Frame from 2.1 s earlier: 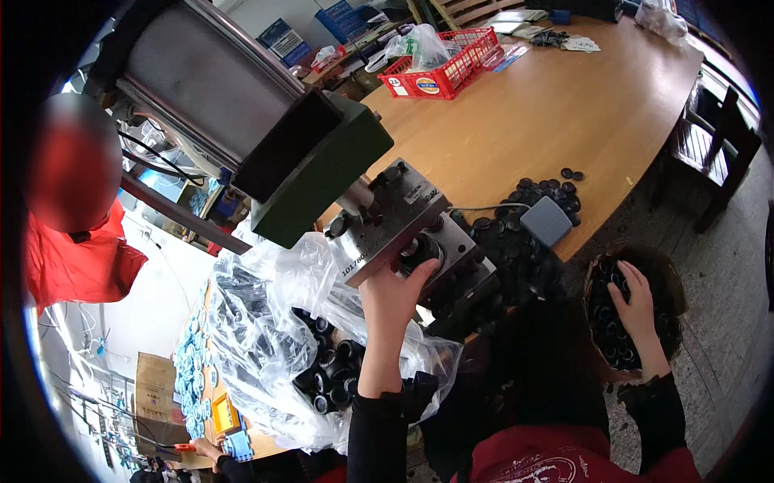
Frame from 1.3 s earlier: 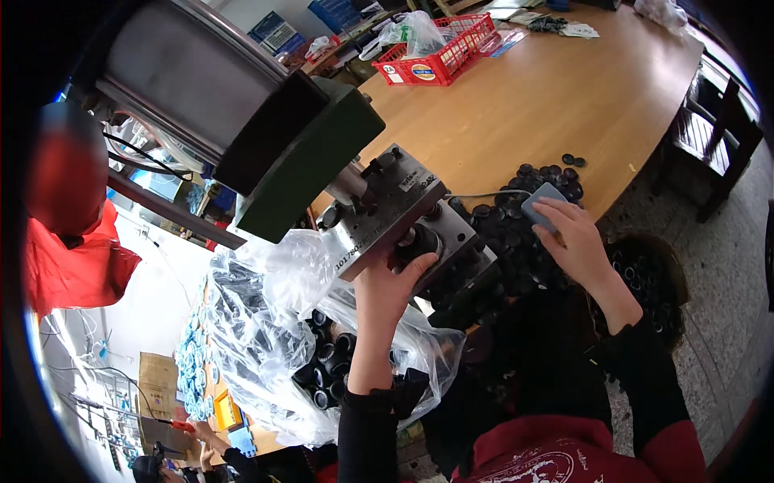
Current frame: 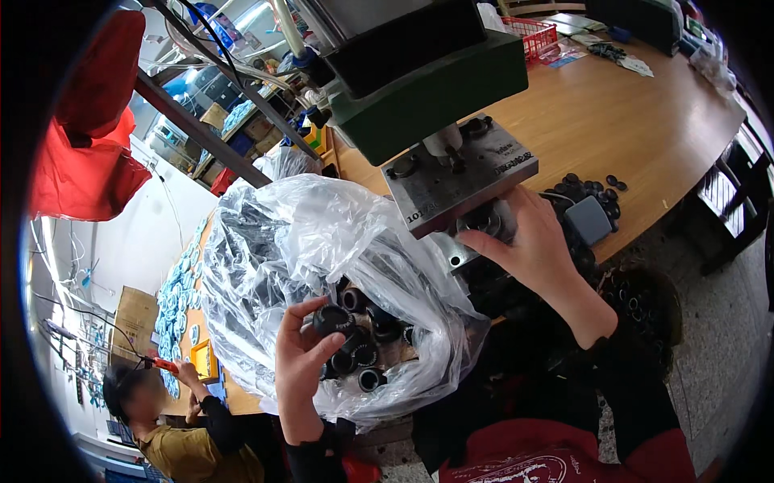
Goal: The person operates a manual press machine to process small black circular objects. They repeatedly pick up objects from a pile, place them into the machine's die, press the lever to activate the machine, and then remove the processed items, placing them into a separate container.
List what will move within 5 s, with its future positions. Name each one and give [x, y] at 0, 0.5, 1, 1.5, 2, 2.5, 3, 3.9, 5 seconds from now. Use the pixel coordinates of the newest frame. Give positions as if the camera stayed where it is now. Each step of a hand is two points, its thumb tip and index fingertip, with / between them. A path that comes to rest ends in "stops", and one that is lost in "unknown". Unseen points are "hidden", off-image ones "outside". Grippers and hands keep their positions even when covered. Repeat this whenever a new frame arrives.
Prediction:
black rubber toy tire: [480, 220] [621, 288] [625, 300] hidden hidden hidden hidden hidden hidden
black rubber toy tire: [333, 322] [469, 231] [459, 246] [470, 226] [473, 227] [473, 227] [481, 226] hidden hidden
black rubber toy tire: hidden hidden hidden hidden hidden [346, 304] [445, 315] [470, 224] [475, 221]
left hand: [342, 336]/[324, 303] [485, 249]/[450, 221] [476, 261]/[441, 229] [494, 231]/[460, 209] [474, 310]/[446, 285] [348, 312]/[329, 296] [453, 353]/[432, 282] [487, 231]/[458, 209] [386, 346]/[379, 320]
right hand: [468, 231]/[484, 187] [609, 296]/[626, 271] [623, 305]/[630, 285] [619, 282]/[621, 265] [570, 226]/[578, 205] [557, 248]/[557, 218] [468, 241]/[488, 197] [621, 312]/[637, 286] [583, 254]/[576, 233]

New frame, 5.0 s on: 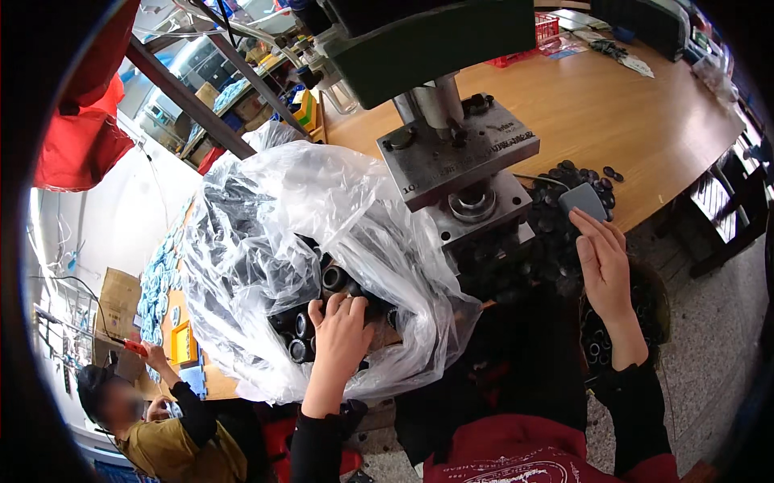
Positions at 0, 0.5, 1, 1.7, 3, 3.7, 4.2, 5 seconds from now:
black rubber toy tire: [472, 197] [472, 197] [469, 183] [605, 281] hidden hidden hidden hidden
black rubber toy tire: hidden [338, 323] [468, 265] [456, 229] [482, 205] [480, 187] [503, 177] hidden
black rubber toy tire: hidden hidden hidden hidden [334, 277] [350, 334] [384, 375] [513, 302]
left hand: [371, 327]/[364, 300] [322, 321]/[324, 294] [489, 304]/[453, 237] [484, 247]/[446, 204] [346, 290]/[337, 268] [371, 351]/[342, 305] [400, 399]/[373, 351] [535, 333]/[500, 265]
right hand: [582, 239]/[575, 218] [488, 211]/[507, 173] [455, 196]/[472, 162] [594, 288]/[611, 266] [583, 218]/[582, 199] [477, 206]/[497, 168] [472, 201]/[497, 167] [623, 313]/[642, 300]

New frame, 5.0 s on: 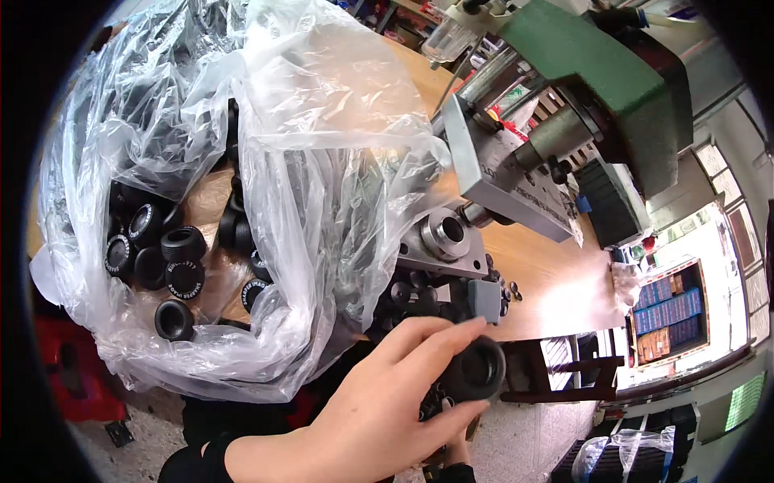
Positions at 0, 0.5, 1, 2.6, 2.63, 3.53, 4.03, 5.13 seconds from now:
black rubber toy tire: [473, 369] [478, 251] [447, 249] hidden hidden hidden hidden [457, 237]
left hand: [480, 409]/[482, 325] [477, 275]/[467, 214] [454, 276]/[436, 221] [462, 288]/[466, 239] [466, 297]/[476, 239] [633, 57]/[623, 43] [625, 51]/[620, 40] [520, 100]/[515, 105]
right hand: [447, 401]/[467, 398] [446, 398]/[456, 390] [442, 396]/[451, 388] [509, 369]/[514, 358] [514, 371]/[518, 359] [508, 373]/[510, 365] [506, 376]/[509, 367] [683, 322]/[696, 291]

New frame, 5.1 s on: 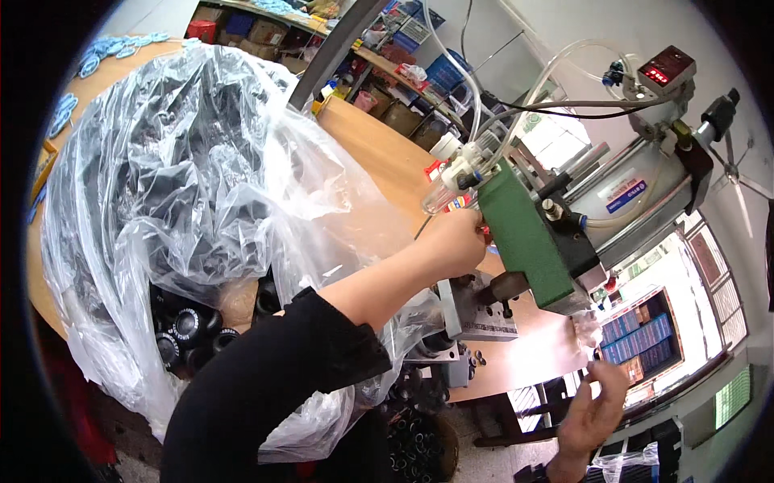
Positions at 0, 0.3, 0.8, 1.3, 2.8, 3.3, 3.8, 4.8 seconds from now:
left hand: [481, 235]/[477, 233] [484, 245]/[487, 243] [490, 244]/[491, 244] [496, 244]/[494, 234] [489, 240]/[485, 239] [489, 243]/[490, 236] [495, 241]/[491, 236] [501, 235]/[499, 227]
right hand: [587, 384]/[594, 366] [646, 212]/[636, 175] [583, 172]/[583, 174] [599, 177]/[580, 159] [595, 154]/[592, 138] [573, 164]/[569, 151] [580, 187]/[566, 166] [566, 204]/[577, 176]

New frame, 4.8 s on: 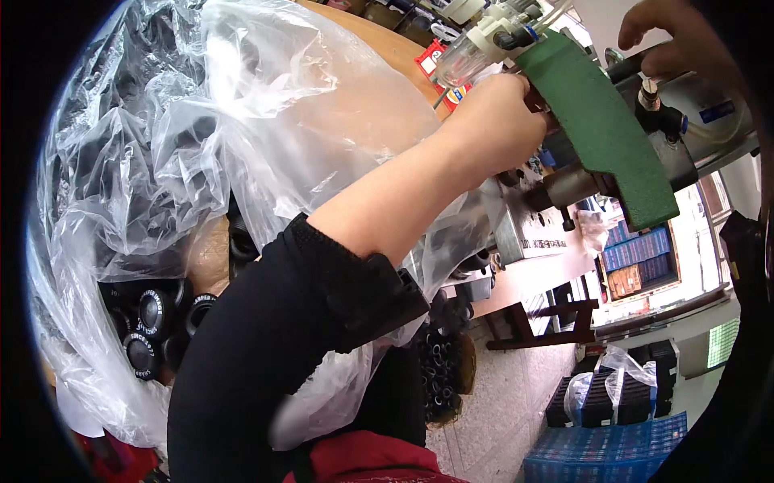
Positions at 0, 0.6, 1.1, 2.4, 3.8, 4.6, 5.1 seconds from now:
black cylindrical adjustment nut: [626, 68] [620, 72] [611, 76] [622, 80] [602, 84] [588, 69] hidden
left hand: [550, 121]/[541, 110] [540, 119]/[532, 111] [534, 127]/[535, 122] [550, 127]/[536, 123] [535, 133]/[529, 124] [509, 125]/[506, 117] [496, 115]/[498, 113]
right hand: [640, 95]/[643, 66] [652, 74]/[637, 57] [644, 80]/[632, 64] [650, 81]/[644, 58] [632, 79]/[631, 59] [697, 364]/[694, 348] [619, 370]/[617, 362]

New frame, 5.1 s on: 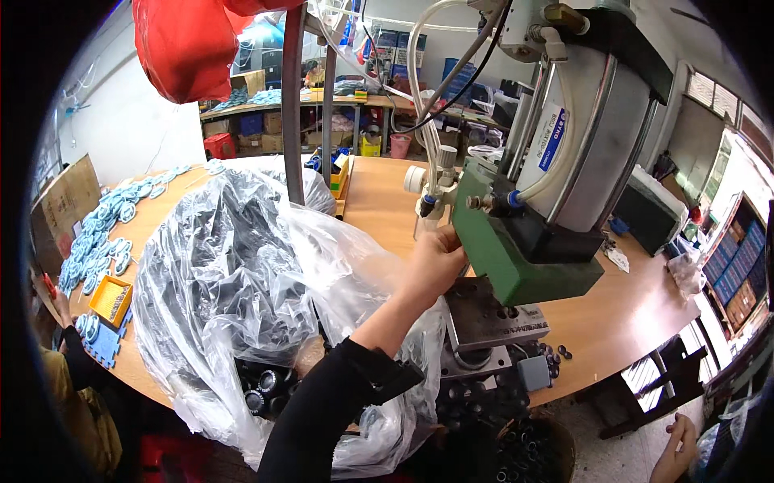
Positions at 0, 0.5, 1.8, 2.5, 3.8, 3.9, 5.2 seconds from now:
black rubber toy tire: [474, 354] [474, 354] [474, 354] [473, 352] [459, 345] [459, 345] [466, 344]
black rubber toy tire: hidden hidden [368, 430] [310, 392] hidden hidden [307, 400]
left hand: [476, 243]/[482, 239] [474, 246]/[480, 239] [375, 450]/[362, 408] [319, 401]/[303, 372] [363, 392]/[361, 386] [346, 392]/[343, 386] [324, 410]/[312, 382]
right hand: [681, 423]/[680, 415] [661, 412]/[659, 403] [525, 453]/[515, 468] [461, 362]/[498, 328] [525, 376]/[536, 355] [526, 375]/[535, 355] [458, 347]/[489, 325]

